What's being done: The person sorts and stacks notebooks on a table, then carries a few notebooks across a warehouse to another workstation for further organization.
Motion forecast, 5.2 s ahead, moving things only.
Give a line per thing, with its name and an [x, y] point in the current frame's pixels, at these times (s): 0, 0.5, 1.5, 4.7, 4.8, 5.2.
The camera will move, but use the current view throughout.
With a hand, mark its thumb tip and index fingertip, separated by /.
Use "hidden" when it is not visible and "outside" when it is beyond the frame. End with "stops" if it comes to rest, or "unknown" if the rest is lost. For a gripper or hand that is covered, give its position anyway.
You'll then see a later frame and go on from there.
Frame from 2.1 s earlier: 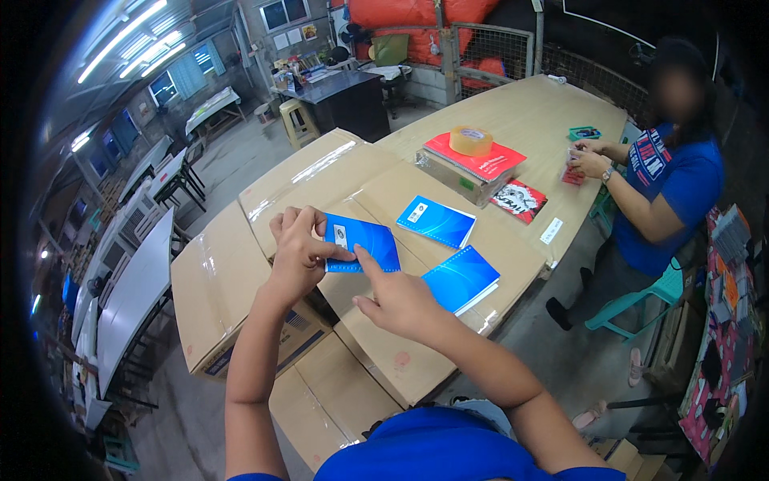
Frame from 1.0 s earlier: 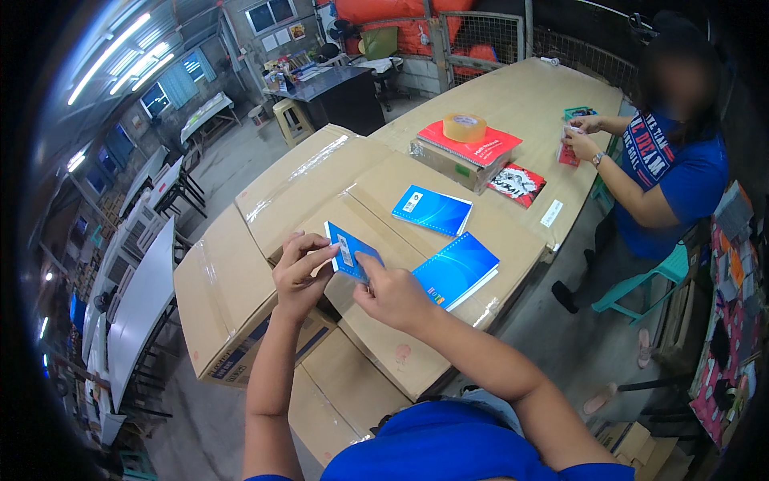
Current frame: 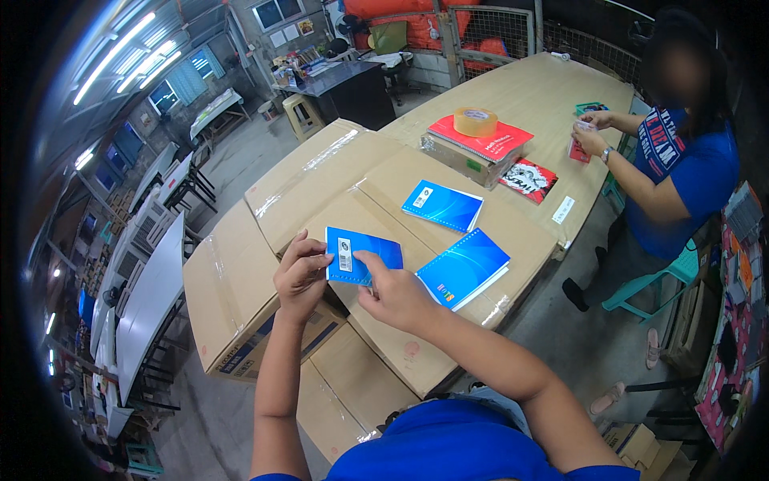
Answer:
small blue notebook: [363, 257] [356, 240] [374, 259] [379, 253] stops
blue front cover with colorful logo: hidden hidden hidden [544, 171] [544, 171] [548, 189]
blue back cover with barcode: [363, 257] [356, 240] [374, 259] [379, 253] stops
left hand: [331, 263]/[330, 258] [329, 267]/[327, 268] [356, 295]/[349, 290] [415, 332]/[399, 304] [429, 331]/[406, 298] [443, 317]/[404, 279]
right hand: [365, 288]/[361, 254] [446, 208]/[449, 188] [469, 209]/[476, 193] unknown

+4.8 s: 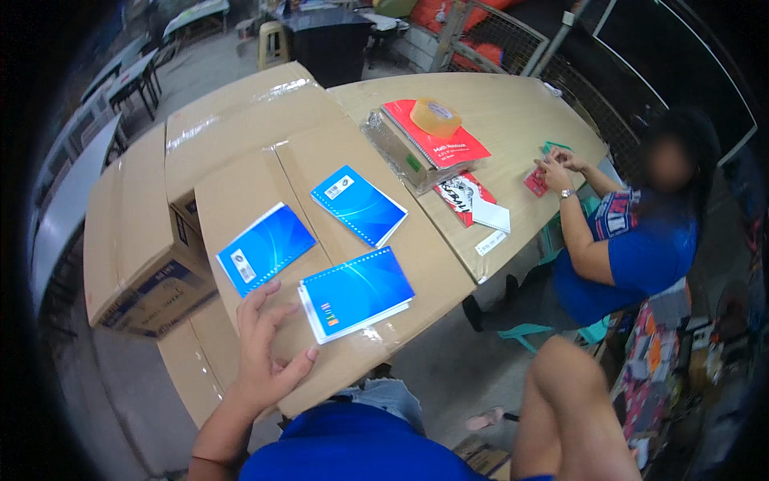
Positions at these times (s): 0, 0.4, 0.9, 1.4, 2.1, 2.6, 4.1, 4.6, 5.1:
small blue notebook: [266, 249] [266, 249] [266, 249] [266, 249] [266, 249] [266, 249] [261, 250] [238, 246] [283, 241]
blue front cover with colorful logo: [357, 292] [357, 292] [357, 292] [359, 292] [261, 193] [264, 182] stops
blue front cover with colorful logo: [490, 214] [483, 215] [496, 201] [455, 236] [357, 297] stops
blue back cover with barcode: hidden hidden hidden hidden hidden [536, 180] [329, 175] [408, 113] [336, 153]
blue back cover with barcode: [266, 249] [266, 249] [266, 249] [266, 249] [266, 249] [266, 249] [261, 250] [216, 223] [243, 207]
left hand: [309, 353]/[290, 312] [327, 342]/[292, 288] [325, 333]/[301, 291] [334, 314]/[315, 275] [243, 211]/[223, 191] [297, 296]/[292, 275] [255, 268]/[232, 244] [206, 244]/[224, 235] [230, 220]/[244, 219]

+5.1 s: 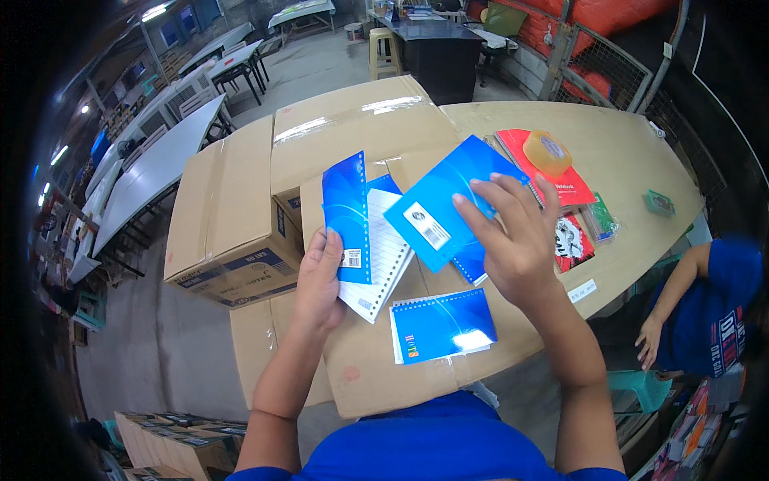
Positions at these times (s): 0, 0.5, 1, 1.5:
small blue notebook: [382, 259] [397, 266] [390, 267] [383, 269]
blue back cover with barcode: [454, 202] [396, 258] hidden hidden
blue back cover with barcode: [347, 218] [373, 217] [320, 173] [337, 171]
left hand: [332, 228]/[346, 229] [351, 224]/[372, 227] [296, 180]/[308, 181] [314, 167]/[316, 163]
right hand: [485, 225]/[467, 204] [428, 275]/[405, 255] [396, 252]/[378, 236] [505, 212]/[505, 180]

